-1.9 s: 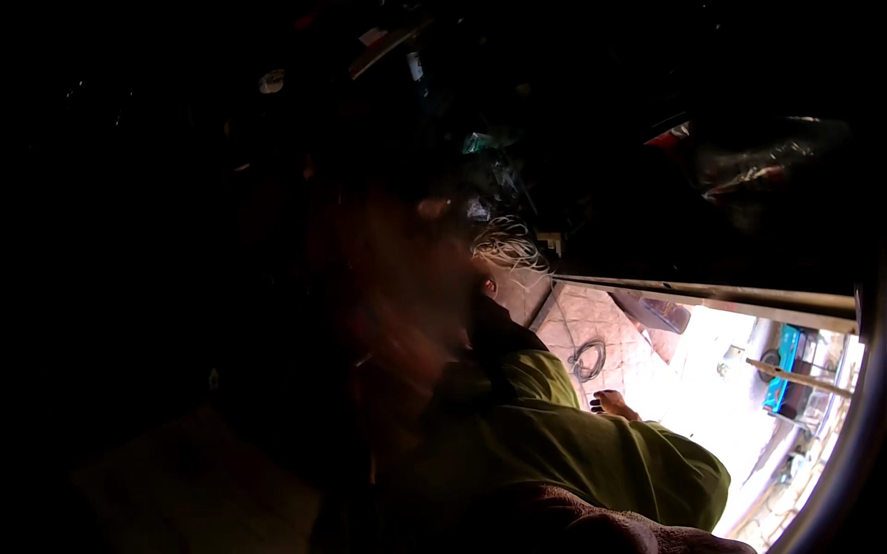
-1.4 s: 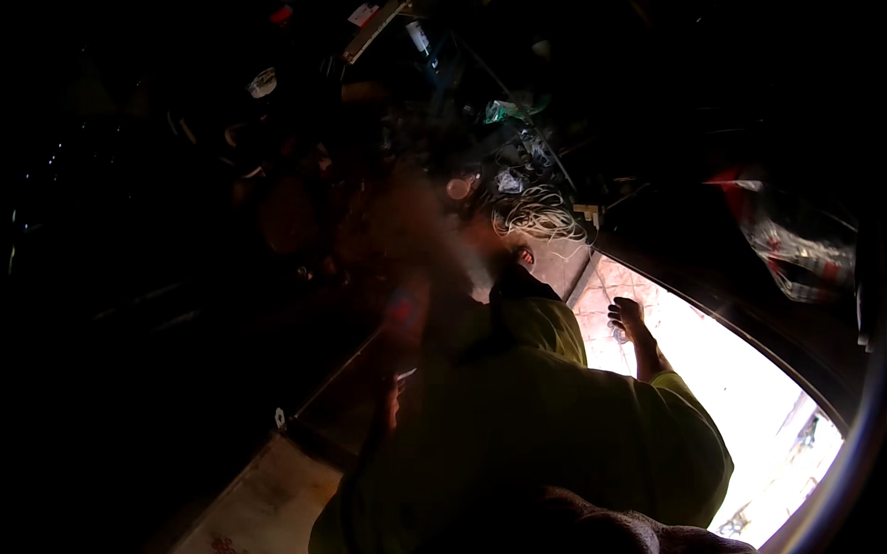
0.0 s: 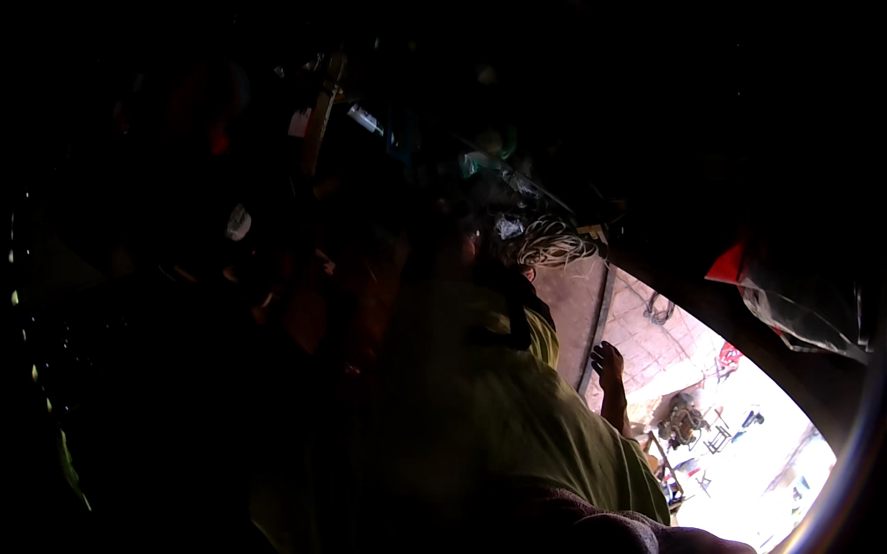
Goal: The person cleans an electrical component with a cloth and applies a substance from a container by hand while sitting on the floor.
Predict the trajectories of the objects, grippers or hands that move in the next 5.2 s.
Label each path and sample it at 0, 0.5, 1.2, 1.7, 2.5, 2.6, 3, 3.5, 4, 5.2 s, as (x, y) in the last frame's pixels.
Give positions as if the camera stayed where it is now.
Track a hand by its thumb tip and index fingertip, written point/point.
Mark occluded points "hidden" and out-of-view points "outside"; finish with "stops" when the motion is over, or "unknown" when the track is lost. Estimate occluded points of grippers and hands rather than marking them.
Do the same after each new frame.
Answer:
black bag: hidden hidden hidden (505, 32) (497, 34) (496, 32) (476, 21) (461, 43) (441, 78) (476, 97)
right hand: (605, 345)/(602, 343) (550, 312)/(546, 311) (492, 93)/(492, 94) (495, 31)/(499, 28) (493, 29)/(496, 22) (492, 29)/(496, 24) (458, 49)/(456, 46) (419, 71)/(420, 69) (472, 76)/(476, 73) (539, 104)/(538, 99)

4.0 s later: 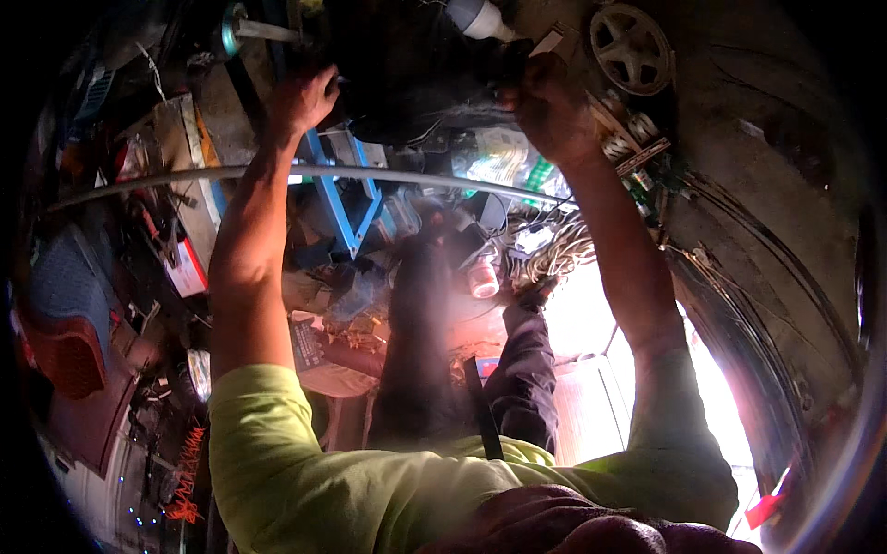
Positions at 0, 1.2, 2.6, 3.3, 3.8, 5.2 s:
black bag: (416, 76) (496, 101) hidden hidden hidden hidden
translucent plastic tub with red label: (482, 278) (482, 278) (482, 278) (482, 278) (482, 278) (463, 284)
left hand: (335, 78)/(332, 70) (425, 103)/(419, 91) (396, 57)/(374, 50) (477, 329)/(466, 315) (495, 304)/(468, 293) (451, 289)/(451, 276)
right hand: (516, 93)/(520, 79) (639, 144)/(639, 132) (619, 214)/(622, 189) (578, 328)/(580, 322) (533, 341)/(527, 336) (503, 292)/(500, 284)

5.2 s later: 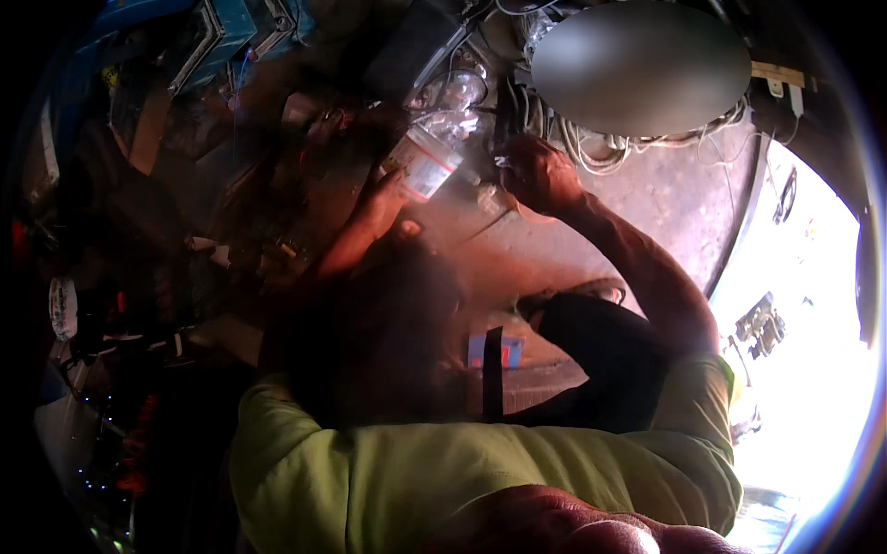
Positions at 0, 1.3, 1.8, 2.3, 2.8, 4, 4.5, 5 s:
translucent plastic tub with red label: (421, 162) (456, 189) (461, 188) (488, 189) (515, 202) (551, 204) stops
dark crumpled rag: hidden (555, 159) (521, 163) (628, 199) (640, 185) stops
black rectangular charger box: (413, 48) (413, 48) (413, 48) (413, 48) (413, 48) (335, 20) (336, 38) (336, 38)
left hand: (396, 170)/(404, 154) (409, 178)/(440, 158) (414, 173)/(450, 157) (435, 166)/(477, 157) (471, 161)/(509, 166) (354, 24)/outside (408, 120)/(406, 79) (404, 108)/(398, 64)
right hand: (507, 170)/(499, 151) (594, 132)/(583, 118) (556, 146)/(544, 126) (619, 177)/(618, 144) (536, 253)/(524, 159) (567, 240)/(556, 169) (568, 232)/(555, 165) (570, 231)/(557, 167)

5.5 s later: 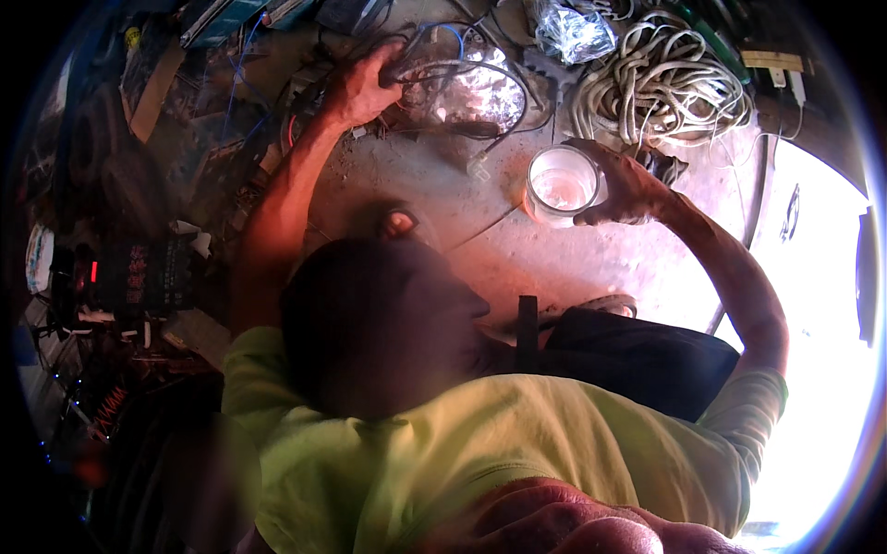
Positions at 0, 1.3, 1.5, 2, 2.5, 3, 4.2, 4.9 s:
translucent plastic tub with red label: (563, 183) (565, 178) (564, 177) (538, 206) (520, 312) stops
metal controller box with tangled wires: (313, 97) (302, 92) (308, 78) (324, 66) (323, 68) (325, 71) (324, 70) (325, 85)
gray notched flat tool: (549, 68) (549, 68) (549, 68) (549, 68) (549, 68) (505, 79) (605, 9) hidden
left hand: (396, 83)/(399, 46) (279, 19)/(272, 35) (263, 10)/(263, 25) outside outside outside outside outside
right hand: (584, 219)/(571, 148) (586, 210)/(571, 137) (586, 209)/(569, 138) (563, 240)/(532, 167) (524, 141)/(494, 119) (511, 122)/(501, 115) (614, 17)/outside (504, 119)/(523, 113)

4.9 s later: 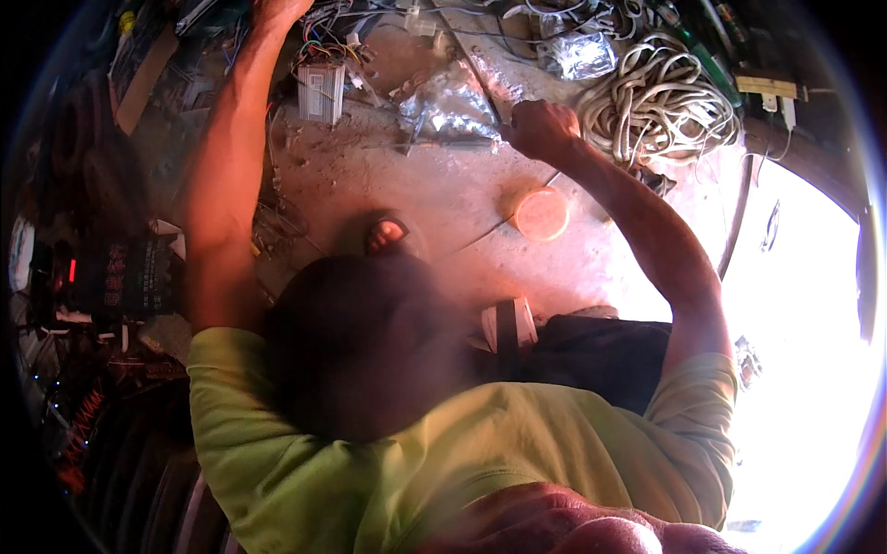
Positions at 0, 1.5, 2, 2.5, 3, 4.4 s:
thin dark metal rod: (474, 72) (515, 47) (533, 69) stops
small tan scrap: (441, 44) (416, 68) (396, 77) hidden hidden hidden
flat metal file: (460, 144) (460, 144) (457, 143) (447, 169) (438, 206) (424, 216)
crinkled clear plastic bag: (452, 107) (452, 107) (452, 107) (452, 107) (452, 107) (481, 109)
left hand: outside (401, 88)/(394, 82) (378, 86)/(372, 85) (354, 139)/(352, 123) (389, 116)/(395, 106) (400, 141)/(399, 120)
right hand: (500, 131)/(519, 127) (557, 101)/(563, 94) (490, 155)/(494, 132) (472, 182)/(481, 161) (463, 221)/(468, 199) (531, 244)/(508, 203)

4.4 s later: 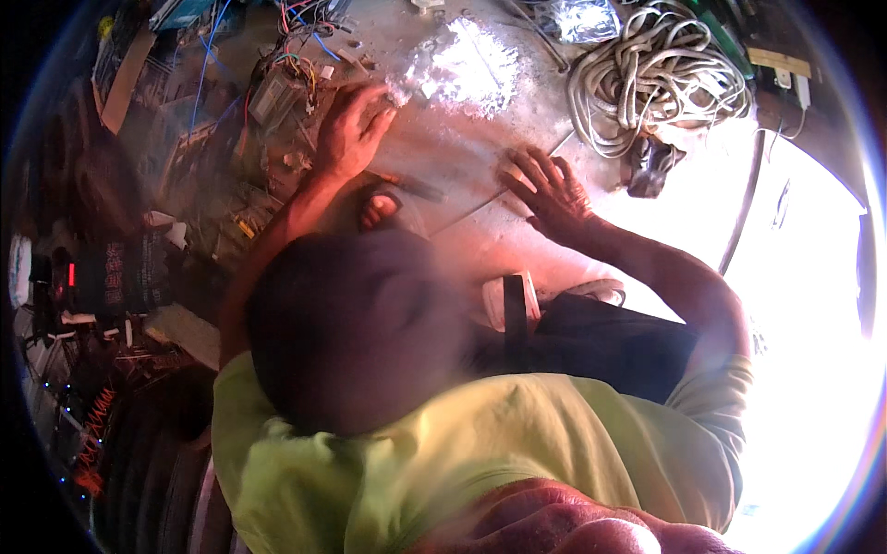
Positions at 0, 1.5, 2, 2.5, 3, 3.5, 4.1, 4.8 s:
round orange container: (534, 177) (497, 133) (506, 127) (469, 88) (467, 83) (484, 86) (508, 94) (508, 91)
crinkled clear plastic bag: (460, 69) (474, 65) (480, 60) (467, 67) (463, 73) (471, 72) (476, 78) (474, 71)
left hand: (388, 112)/(385, 90) (450, 45)/(451, 30) (449, 44)/(449, 31) (457, 34)/(463, 28) (463, 30)/(484, 50) (463, 31)/(481, 43) (494, 49)/(487, 39) (460, 48)/(464, 37)
right hand: (532, 214)/(507, 172) (503, 143)/(498, 98) (525, 100)/(518, 89) (502, 80)/(500, 65) (497, 75)/(499, 60) (516, 96)/(511, 71) (535, 105)/(528, 76) (531, 96)/(531, 71)

